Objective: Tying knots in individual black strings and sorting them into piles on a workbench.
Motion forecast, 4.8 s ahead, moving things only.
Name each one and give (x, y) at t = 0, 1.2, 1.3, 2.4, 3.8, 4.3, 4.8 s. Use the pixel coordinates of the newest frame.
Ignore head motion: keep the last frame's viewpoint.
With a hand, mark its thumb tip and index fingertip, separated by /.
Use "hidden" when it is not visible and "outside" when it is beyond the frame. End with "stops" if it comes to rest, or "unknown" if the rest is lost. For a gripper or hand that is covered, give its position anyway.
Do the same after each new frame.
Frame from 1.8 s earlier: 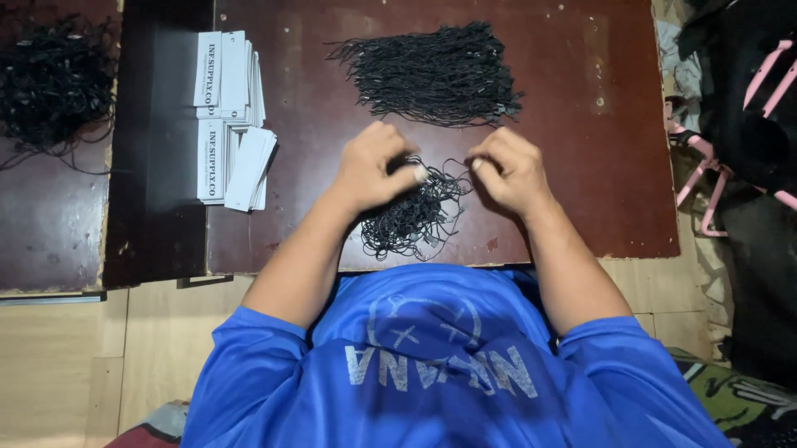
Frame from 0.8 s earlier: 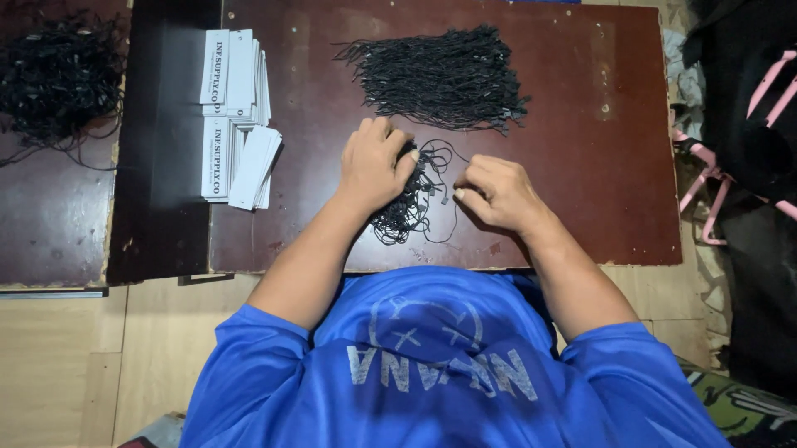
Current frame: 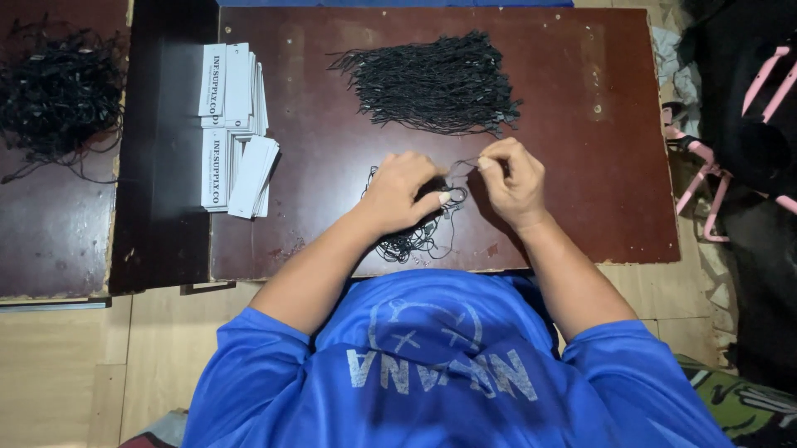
black string: (463, 164) (450, 157) (452, 161) (442, 142) (444, 133) hidden hidden
left hand: (450, 199)/(442, 182) (419, 165)/(412, 167) (422, 174)/(417, 174) (375, 150)/(375, 149) (416, 157)/(412, 144) (436, 197)/(424, 172) (417, 177)/(410, 170)
right hand: (482, 154)/(484, 160) (485, 159)/(476, 160) (485, 165)/(475, 167) (510, 149)/(503, 151) (506, 150)/(497, 149) (480, 164)/(472, 163) (445, 191)/(444, 186)

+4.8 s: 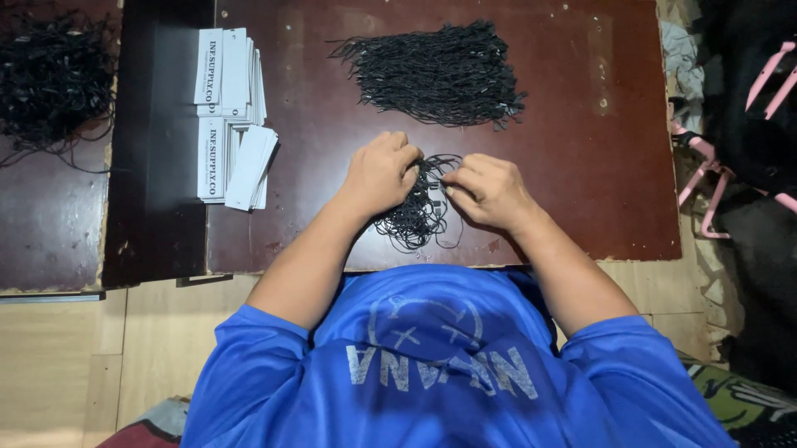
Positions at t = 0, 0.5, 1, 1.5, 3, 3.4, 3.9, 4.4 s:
black string: (440, 182) (444, 175) (453, 173) (463, 131) (447, 128) (447, 126) (447, 124) hidden
left hand: (417, 171)/(410, 164) (416, 171)/(410, 164) (448, 195)/(457, 158) (409, 146)/(415, 150) (374, 138)/(379, 132) (378, 140)/(382, 127) (405, 147)/(413, 136) (412, 144)/(400, 146)
right hand: (447, 186)/(445, 180) (452, 173)/(456, 181) (462, 172)/(458, 177) (530, 127)/(524, 120) (527, 137)/(513, 133) (523, 139)/(509, 131) (498, 140)/(483, 131) (477, 155)/(467, 151)

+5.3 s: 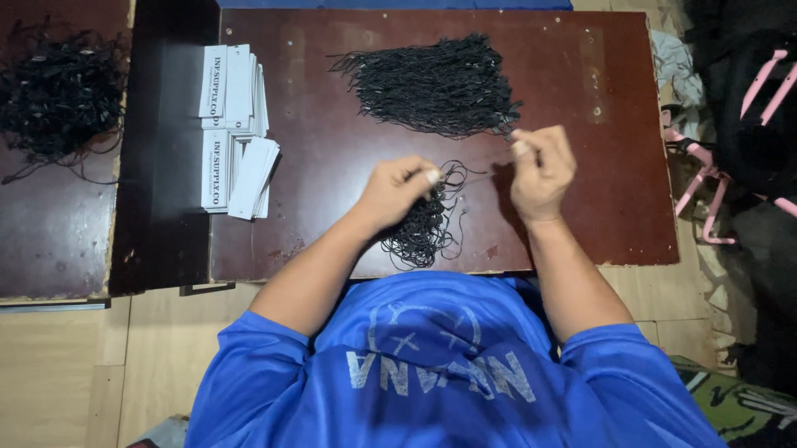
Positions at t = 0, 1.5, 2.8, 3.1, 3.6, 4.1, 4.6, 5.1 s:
black string: (476, 154) (443, 142) hidden hidden hidden hidden hidden hidden
black string: hidden hidden hidden (459, 186) (457, 179) (467, 160) (465, 186) (442, 147)
left hand: (434, 176)/(441, 177) (373, 152)/(378, 150) (428, 193)/(428, 175) (444, 203)/(438, 172) (455, 217)/(446, 210) (423, 180)/(432, 162) (452, 199)/(456, 190) (388, 146)/(379, 144)
right hand: (522, 137)/(513, 134) (517, 149)/(504, 147) (463, 210)/(470, 204) (463, 188)/(475, 186) (468, 174)/(466, 177) (510, 145)/(506, 145) (478, 168)/(472, 173) (498, 146)/(497, 142)

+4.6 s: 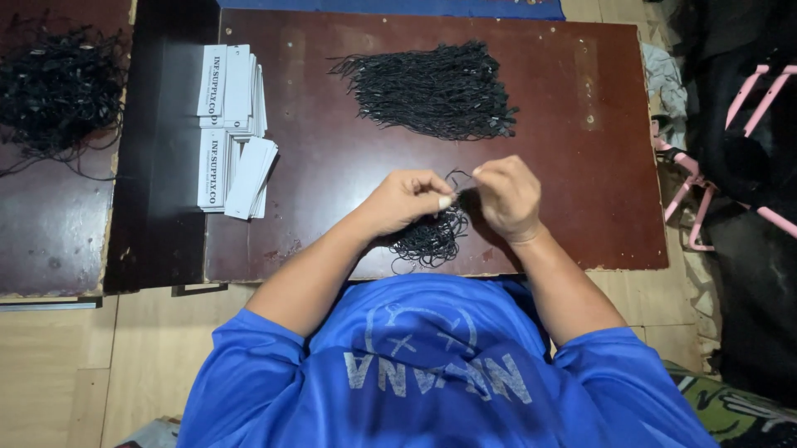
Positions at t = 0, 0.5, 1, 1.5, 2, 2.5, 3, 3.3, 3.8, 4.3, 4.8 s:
small tangled bunch of black strings: (427, 230) (427, 230) (427, 230) (427, 230) (427, 230) (427, 230) (420, 206) (421, 205) (421, 205) (426, 225) (422, 225)
black string: (463, 188) (440, 150) (441, 147) (446, 147) (445, 145) (449, 137) hidden hidden hidden hidden hidden
black string: hidden hidden hidden hidden hidden hidden hidden (444, 193) (451, 192) (464, 182) (475, 167)
left hand: (449, 201)/(454, 192) (387, 148)/(378, 146) (364, 140)/(367, 137) (376, 158)/(381, 154) (375, 153)/(383, 143) (398, 153)/(399, 134) (414, 191)/(417, 173) (414, 189)/(421, 168) (416, 184)/(420, 167) (450, 214)/(459, 174) (432, 205)/(439, 194)
right hand: (476, 171)/(470, 176) (495, 150)/(494, 146) (510, 151)/(501, 149) (518, 153)/(506, 154) (514, 156)/(504, 151) (504, 154)/(503, 143) (458, 189)/(455, 187) (446, 198)/(448, 191) (453, 200)/(463, 198) (467, 185)/(469, 190) (504, 155)/(501, 151)

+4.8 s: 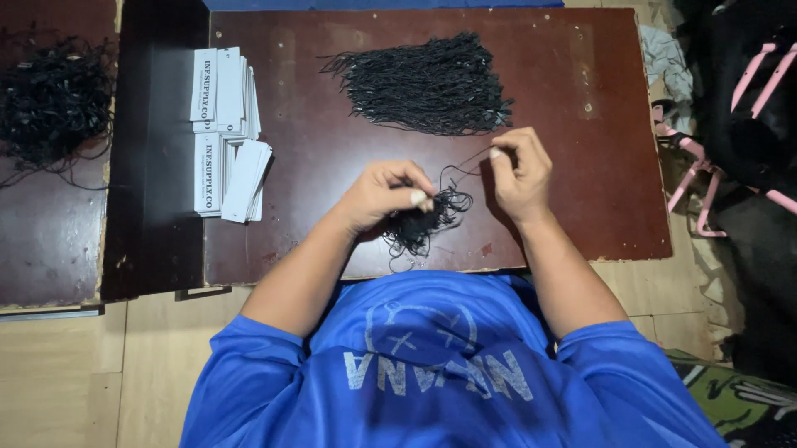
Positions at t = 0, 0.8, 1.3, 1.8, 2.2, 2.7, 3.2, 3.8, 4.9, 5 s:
black string: (466, 162) (441, 139) (436, 136) (437, 136) (444, 123) (444, 123) (444, 123) (444, 123) hidden hidden
left hand: (426, 201)/(433, 189) (382, 146)/(374, 147) (378, 142)/(369, 142) (377, 151)/(376, 150) (389, 139)/(392, 120) (492, 307)/(565, 338) (397, 175)/(429, 192) (432, 184)/(463, 188) (438, 164)/(438, 141) (444, 179)/(445, 147)
right hand: (498, 148)/(495, 143) (506, 139)/(504, 134) (498, 140)/(497, 135) (507, 144)/(497, 141) (504, 143)/(498, 134) (522, 120)/(514, 110) (529, 133)/(521, 124) (505, 138)/(498, 128) (439, 177)/(445, 175) (443, 171)/(440, 173)

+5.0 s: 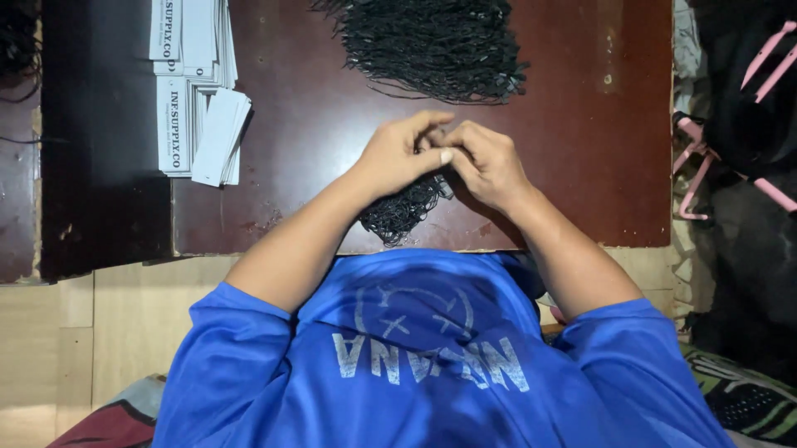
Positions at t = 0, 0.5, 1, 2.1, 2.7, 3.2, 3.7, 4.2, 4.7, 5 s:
black string: (445, 149) (449, 141) (461, 143) (446, 97) (439, 104) (448, 98) hidden hidden hidden hidden
left hand: (447, 157)/(451, 121) (434, 145)/(437, 133) (450, 159)/(452, 157) (381, 107)/(372, 106) (370, 115)/(372, 114) (418, 138)/(419, 122) (425, 139)/(424, 132) (425, 155)/(422, 143) (435, 157)/(433, 138) (428, 155)/(424, 149)
right hand: (446, 148)/(443, 150) (466, 142)/(469, 146) (476, 132)/(471, 126) (502, 115)/(503, 108) (509, 118)/(497, 116) (491, 124)/(479, 116) (482, 132)/(476, 131) (445, 147)/(451, 146) (454, 142)/(458, 143) (455, 141)/(452, 141)

